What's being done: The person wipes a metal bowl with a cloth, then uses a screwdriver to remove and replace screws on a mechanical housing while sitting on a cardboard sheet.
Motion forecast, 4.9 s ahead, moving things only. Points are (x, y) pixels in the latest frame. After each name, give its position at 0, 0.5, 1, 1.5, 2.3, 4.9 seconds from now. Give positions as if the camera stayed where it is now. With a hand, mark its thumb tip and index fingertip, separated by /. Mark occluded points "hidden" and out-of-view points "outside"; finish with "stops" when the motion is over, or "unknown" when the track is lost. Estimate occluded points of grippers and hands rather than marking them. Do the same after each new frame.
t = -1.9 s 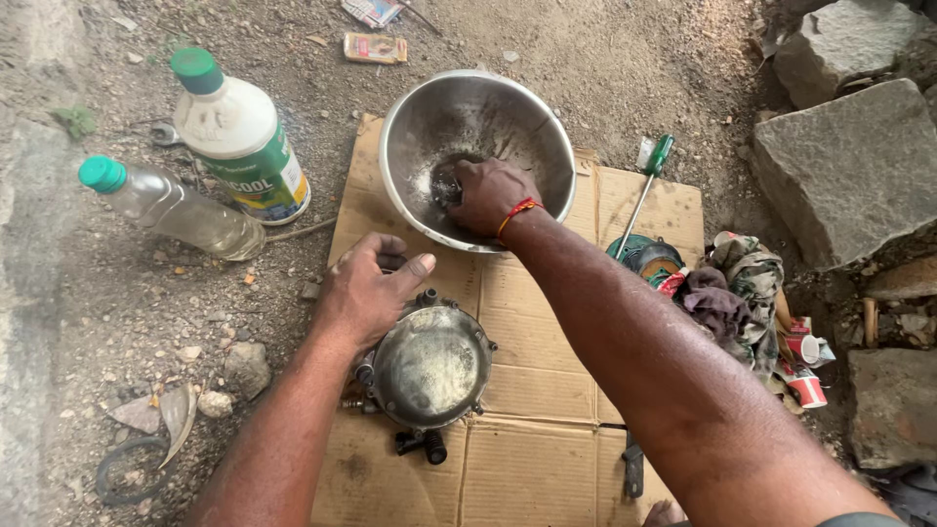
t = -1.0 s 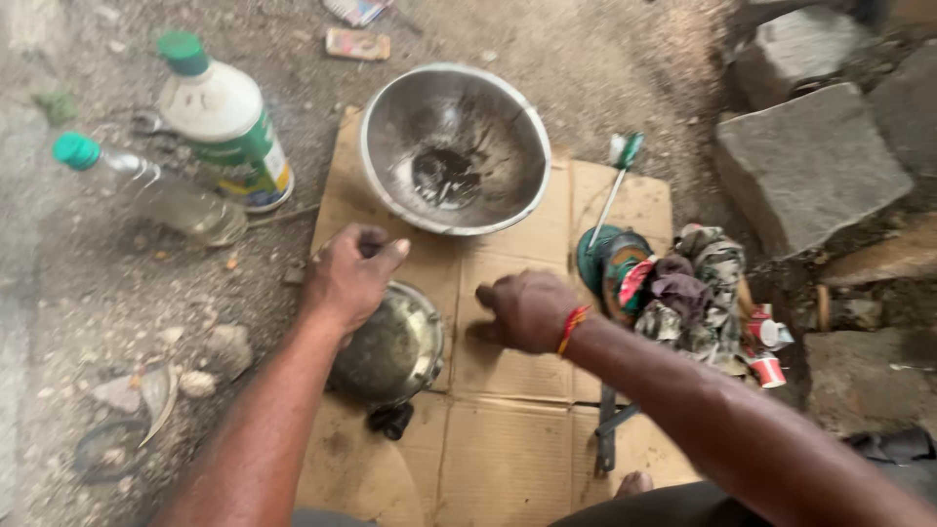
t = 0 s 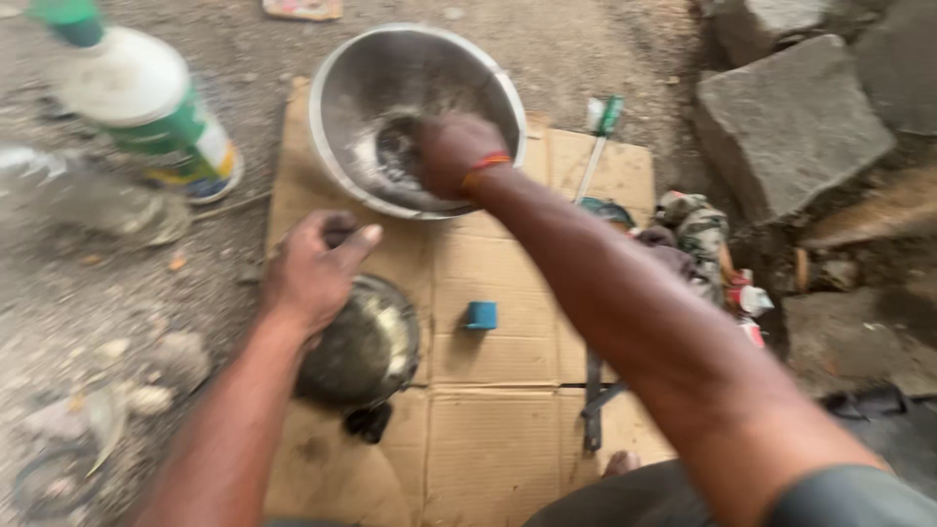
L-shaped hex key: hidden (614, 332) (506, 280) stops
dark brown rag: (666, 255) (666, 255) (654, 258) outside (926, 252) (575, 265)
camouflage patterned cloth: (701, 239) (701, 239) (701, 239) (836, 272) (740, 314) (740, 314)
dark navy cloth: (876, 410) (876, 410) (876, 410) (876, 410) (876, 410) outside
left hand: (373, 237)/(349, 230) (521, 218)/(488, 203) (353, 236)/(328, 223) (353, 231)/(329, 220) (344, 210)/(327, 206) unknown
right hand: (422, 163)/(426, 152) (599, 339)/(600, 322) (682, 294)/(670, 248) outside outside outside

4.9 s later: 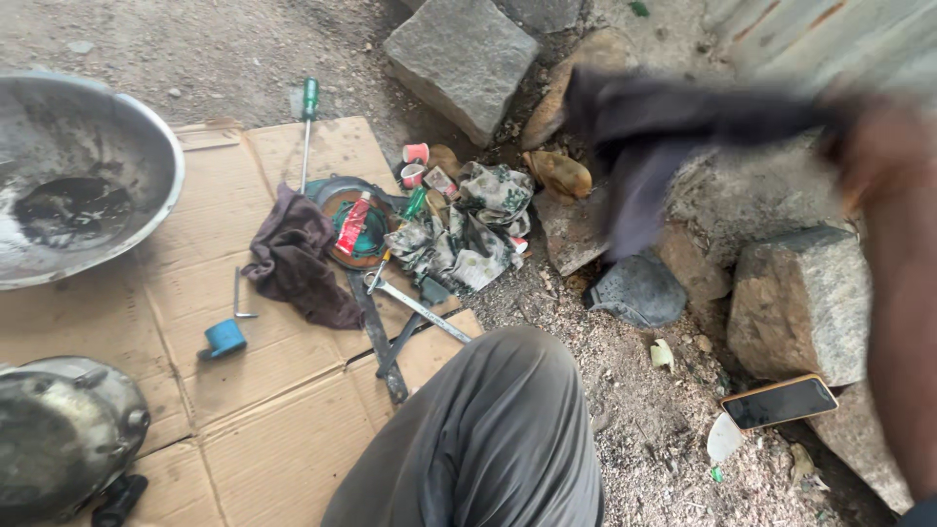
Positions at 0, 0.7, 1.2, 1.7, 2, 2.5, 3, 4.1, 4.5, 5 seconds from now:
steel bowl: (59, 181) (59, 181) (59, 181) (59, 181) (59, 181) (65, 220) (91, 241) (78, 233) (90, 222) (93, 220)
dark brown rag: (300, 261) (300, 261) (300, 261) (339, 169) (332, 98) (319, 109) (135, 194) (120, 192) (124, 228) (121, 175)
dark navy cloth: (666, 139) (604, 251) (595, 226) stops
right hand: (739, 211)/(748, 203) (635, 260)/(642, 258) (412, 240)/(414, 233) (379, 157)/(387, 150) (404, 72)/(376, 62) (349, 75)/(320, 82) (130, 193)/(144, 166) (126, 217)/(112, 212) (111, 239)/(103, 215) (147, 243)/(132, 215)

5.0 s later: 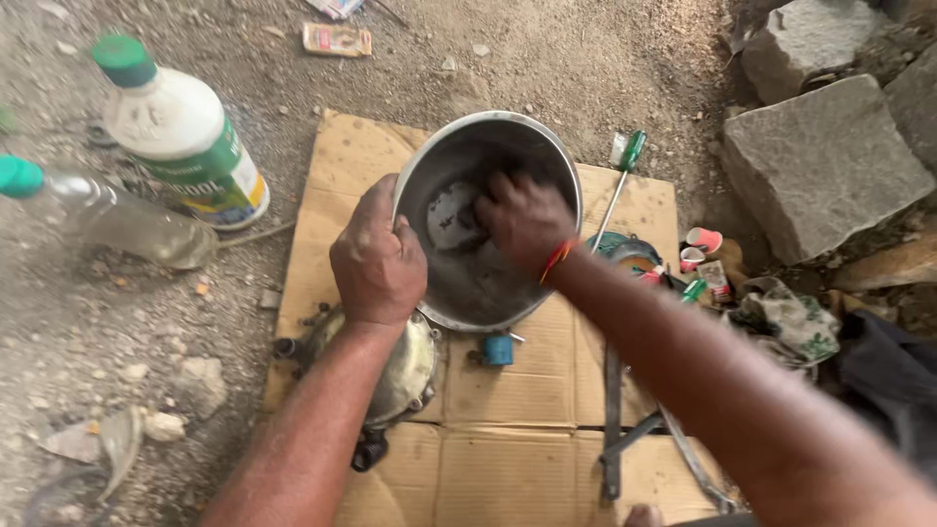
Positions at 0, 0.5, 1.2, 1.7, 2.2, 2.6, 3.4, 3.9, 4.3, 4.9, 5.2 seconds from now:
steel bowl: (483, 221) (473, 224) (492, 214) (486, 229) (480, 229) (473, 212) (483, 233) (480, 233) (487, 231) (482, 229) (489, 239)
dark brown rag: (498, 183) (476, 297) (439, 262) (537, 262) (452, 306) (428, 261) (439, 301) (487, 301) (462, 308) (440, 294) (524, 187)
left hand: (396, 220)/(385, 175) (392, 223)/(383, 178) (412, 214)/(376, 193) (402, 217)/(385, 189) (390, 213)/(371, 196) (396, 217)/(384, 201) (402, 224)/(387, 195) (395, 226)/(393, 199) (396, 221)/(388, 194) (397, 232)/(388, 195) (404, 236)/(396, 196)
right hand: (483, 242)/(482, 215) (477, 303)/(470, 298) (420, 278)/(418, 238) (534, 282)/(520, 281) (463, 349)/(437, 292) (413, 276)/(405, 247) (452, 327)/(437, 286) (495, 309)/(477, 298) (491, 355)/(464, 314) (458, 312)/(445, 297) (537, 230)/(532, 221)

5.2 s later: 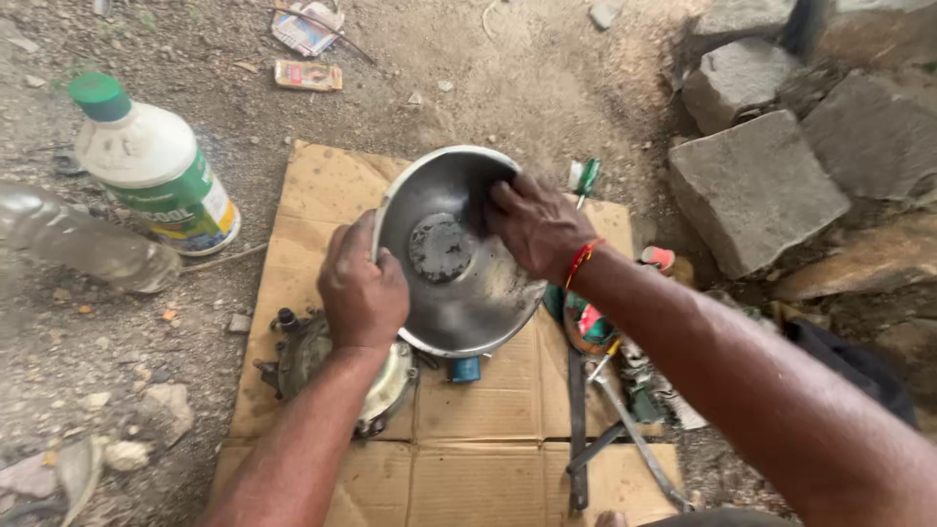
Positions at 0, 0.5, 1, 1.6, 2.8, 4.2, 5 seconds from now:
steel bowl: (460, 250) (463, 252) (454, 248) (458, 232) (489, 132) (467, 222) (468, 209)
dark brown rag: (495, 202) (450, 246) (459, 245) (422, 261) (567, 137) (499, 259) (611, 321)
left hand: (380, 249)/(371, 211) (383, 253)/(375, 213) (380, 250)/(374, 211) (377, 251)/(368, 208) (363, 218)/(339, 203) (368, 225)/(334, 206) (329, 293)/(302, 254)
right hand: (508, 243)/(504, 234) (467, 263)/(467, 247) (473, 267)/(477, 262) (404, 264)/(410, 261) (593, 128)/(574, 114) (481, 268)/(481, 246) (603, 332)/(607, 314)

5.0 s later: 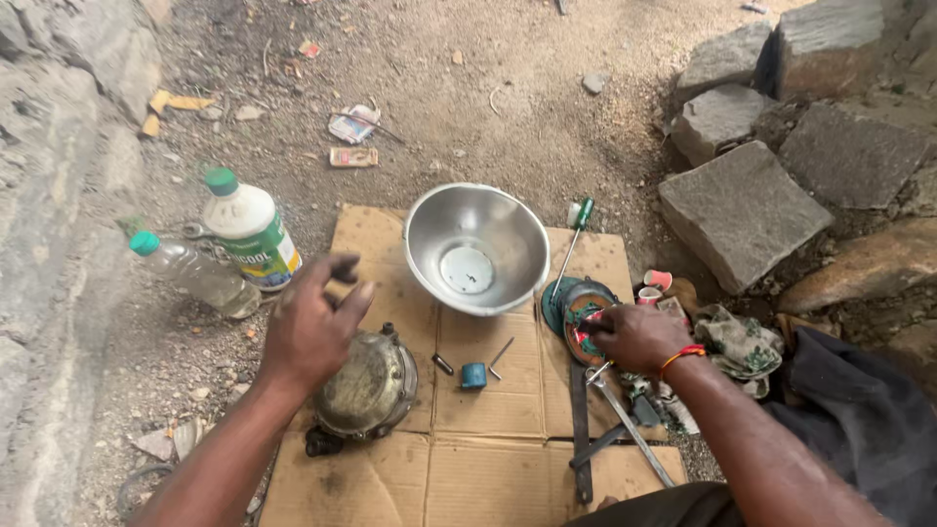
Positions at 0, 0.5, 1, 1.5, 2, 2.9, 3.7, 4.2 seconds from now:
round metal housing: (363, 385) (363, 385) (364, 364) (380, 371) (386, 365) (386, 367) (404, 369) (405, 379)
small blue cylindrical part: (473, 376) (473, 376) (470, 361) hidden hidden (494, 281) (465, 264) (465, 264)
small metal sleeve: (442, 365) (442, 365) (442, 365) hidden hidden (480, 250) (449, 270) (449, 270)
left hand: (365, 291)/(348, 269) (329, 314)/(307, 309) (367, 320)/(332, 321) (388, 336)/(358, 314) (379, 335)/(357, 313) (375, 333)/(358, 312) (383, 337)/(357, 323) (384, 355)/(376, 343)
right hand: (594, 338)/(601, 325) (610, 331)/(618, 309) (485, 363)/(483, 353) (455, 375)/(452, 368) (452, 353)/(458, 352) (483, 258)/(495, 254) (489, 356)/(509, 355) (502, 357)/(500, 344)

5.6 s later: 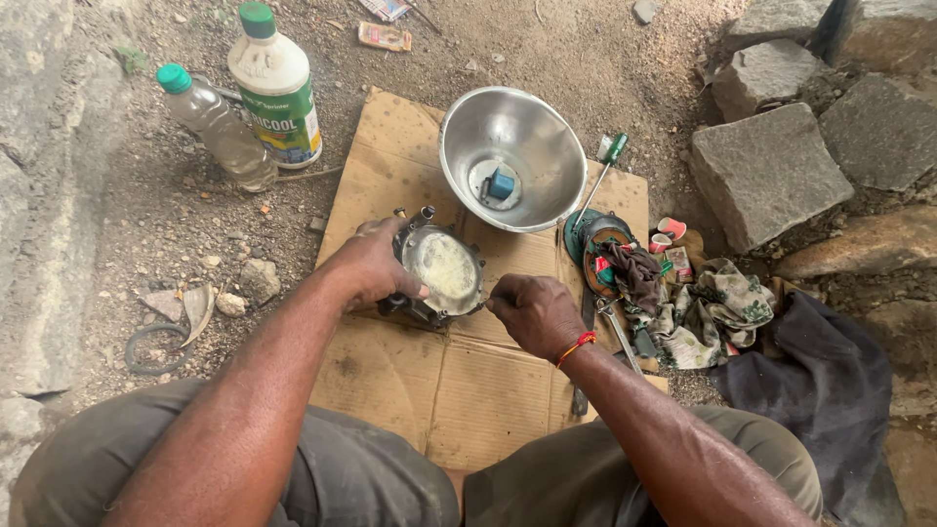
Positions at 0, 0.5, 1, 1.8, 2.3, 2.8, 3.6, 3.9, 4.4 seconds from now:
left hand: (423, 299)/(399, 219) (423, 301)/(394, 225) (422, 298)/(395, 223) (447, 270)/(393, 220) (443, 271)/(409, 213) (441, 266)/(407, 217) (442, 260)/(408, 211) stops
right hand: (489, 303)/(498, 302) (487, 301)/(497, 307) (485, 304)/(496, 305) (483, 349)/(488, 340) (475, 338)/(479, 338) (492, 309)/(518, 296) (450, 318)/(442, 309) (518, 298)/(500, 269) (496, 306)/(476, 277)

